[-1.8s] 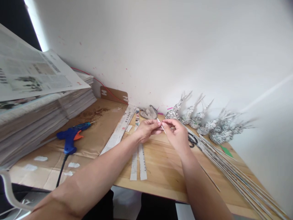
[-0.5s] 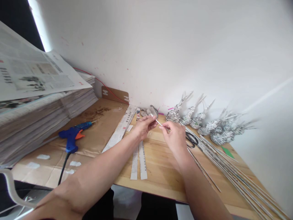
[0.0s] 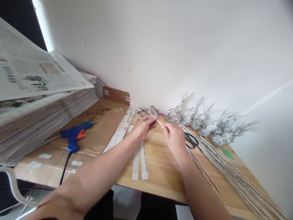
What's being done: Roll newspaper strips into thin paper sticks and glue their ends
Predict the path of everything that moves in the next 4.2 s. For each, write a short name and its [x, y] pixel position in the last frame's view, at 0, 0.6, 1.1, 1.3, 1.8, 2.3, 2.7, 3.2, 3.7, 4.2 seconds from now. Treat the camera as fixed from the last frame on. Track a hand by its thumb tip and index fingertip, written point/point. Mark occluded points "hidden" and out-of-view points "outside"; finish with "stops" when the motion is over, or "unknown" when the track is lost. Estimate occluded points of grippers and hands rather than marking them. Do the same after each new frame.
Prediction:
thin rolled paper stick: [165, 128] [163, 130] [169, 168] outside outside outside outside outside outside outside
blue hot glue gun: [75, 133] [75, 133] [75, 133] [75, 133] [75, 133] [75, 133] [75, 133] [75, 133] [81, 130] [92, 136]
left hand: [157, 117]/[155, 119] [159, 115]/[160, 118] [160, 130]/[162, 130] [157, 165]/[159, 164] [95, 218]/[103, 194] [62, 208]/[83, 185] [45, 196]/[72, 173] outside/[8, 185] outside outside/[1, 211]
right hand: [163, 126]/[162, 129] [163, 125]/[158, 129] [170, 141]/[164, 141] [155, 158]/[151, 147] [88, 194]/[103, 191] [61, 178]/[82, 179] [50, 166]/[70, 169] [62, 143]/[78, 140] [73, 137]/[81, 126] [67, 155]/[82, 143]

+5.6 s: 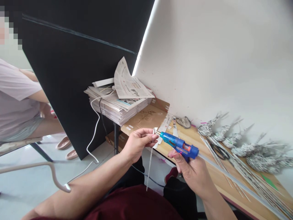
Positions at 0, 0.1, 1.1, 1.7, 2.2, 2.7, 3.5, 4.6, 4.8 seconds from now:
thin rolled paper stick: [150, 160] [150, 160] [149, 161] [146, 160] [116, 141] [118, 140] [169, 143] [186, 157] [186, 158]
blue hot glue gun: [178, 144] [178, 145] [177, 145] [173, 139] [149, 120] [140, 122] stops
left hand: [156, 136]/[154, 133] [156, 136]/[154, 133] [154, 136]/[153, 134] [152, 136]/[150, 134] [117, 121]/[114, 118] [123, 124]/[121, 121] [169, 132]/[164, 132] [184, 149]/[180, 148] [184, 150]/[181, 149]

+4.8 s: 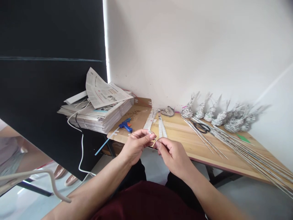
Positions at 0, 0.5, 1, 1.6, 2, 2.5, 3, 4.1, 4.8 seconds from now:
thin rolled paper stick: [157, 142] [159, 144] [169, 157] [165, 151] [178, 165] [175, 165] [176, 165] [173, 162] [174, 165]
left hand: [153, 136]/[151, 135] [154, 137]/[153, 138] [154, 138]/[154, 139] [156, 137]/[155, 138] [159, 139]/[160, 134] [158, 139]/[158, 139] stops
right hand: [158, 143]/[158, 152] [157, 144]/[159, 152] [158, 146]/[158, 154] [161, 144]/[159, 152] [165, 142]/[162, 153] [162, 145]/[160, 154] [163, 146]/[160, 155] [165, 145]/[163, 156] [165, 144]/[166, 156]

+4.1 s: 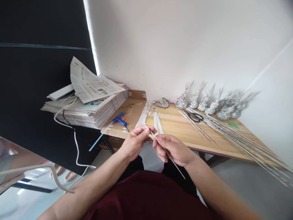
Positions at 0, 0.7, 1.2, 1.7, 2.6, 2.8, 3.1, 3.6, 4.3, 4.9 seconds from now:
thin rolled paper stick: [166, 152] [166, 154] [161, 143] [165, 154] [159, 143] [161, 147] [160, 150] [160, 160] [150, 137] [149, 136]
left hand: [150, 130]/[153, 130] [150, 129]/[151, 131] [147, 125]/[148, 126] [147, 126]/[148, 128] [152, 132]/[152, 136] [152, 132]/[152, 136] [151, 131]/[151, 135] [153, 132]/[154, 132] [141, 127]/[143, 130] [146, 133]/[146, 134]
right hand: [158, 136]/[156, 147] [158, 135]/[159, 147] [154, 139]/[154, 141] [156, 137]/[154, 145] [155, 140]/[157, 146] [156, 139]/[156, 147] [159, 139]/[156, 147] [128, 140]/[131, 144] [150, 138]/[149, 136] [152, 138]/[152, 143]

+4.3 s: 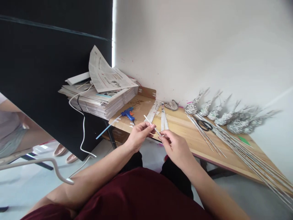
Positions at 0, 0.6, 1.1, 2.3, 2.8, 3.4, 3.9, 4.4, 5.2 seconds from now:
thin rolled paper stick: [161, 137] [161, 136] [161, 137] [166, 141] [165, 141] [165, 144] [169, 145] [176, 142] [176, 143]
left hand: [154, 126]/[154, 128] [159, 133]/[158, 133] [160, 133]/[158, 135] [158, 130]/[159, 129] [158, 129]/[158, 131] [158, 129]/[158, 132] [163, 136]/[162, 139] [172, 135]/[170, 138] [175, 139]/[173, 142]
right hand: [161, 138]/[159, 136] [163, 139]/[162, 143] [163, 140]/[162, 145] [166, 141]/[162, 146] [166, 142]/[162, 149] [164, 143]/[161, 149] [164, 142]/[160, 148] [173, 142]/[169, 147] [174, 145]/[170, 147]

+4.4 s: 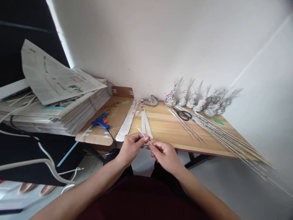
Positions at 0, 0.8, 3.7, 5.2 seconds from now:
thin rolled paper stick: [152, 145] [154, 145] [179, 125] [179, 125]
left hand: [148, 138]/[148, 141] [153, 140]/[152, 144] [143, 174]/[141, 171] [143, 148]/[146, 147]
right hand: [150, 146]/[149, 151] [154, 147]/[152, 150] [127, 182]/[129, 166] [155, 161]/[151, 166]

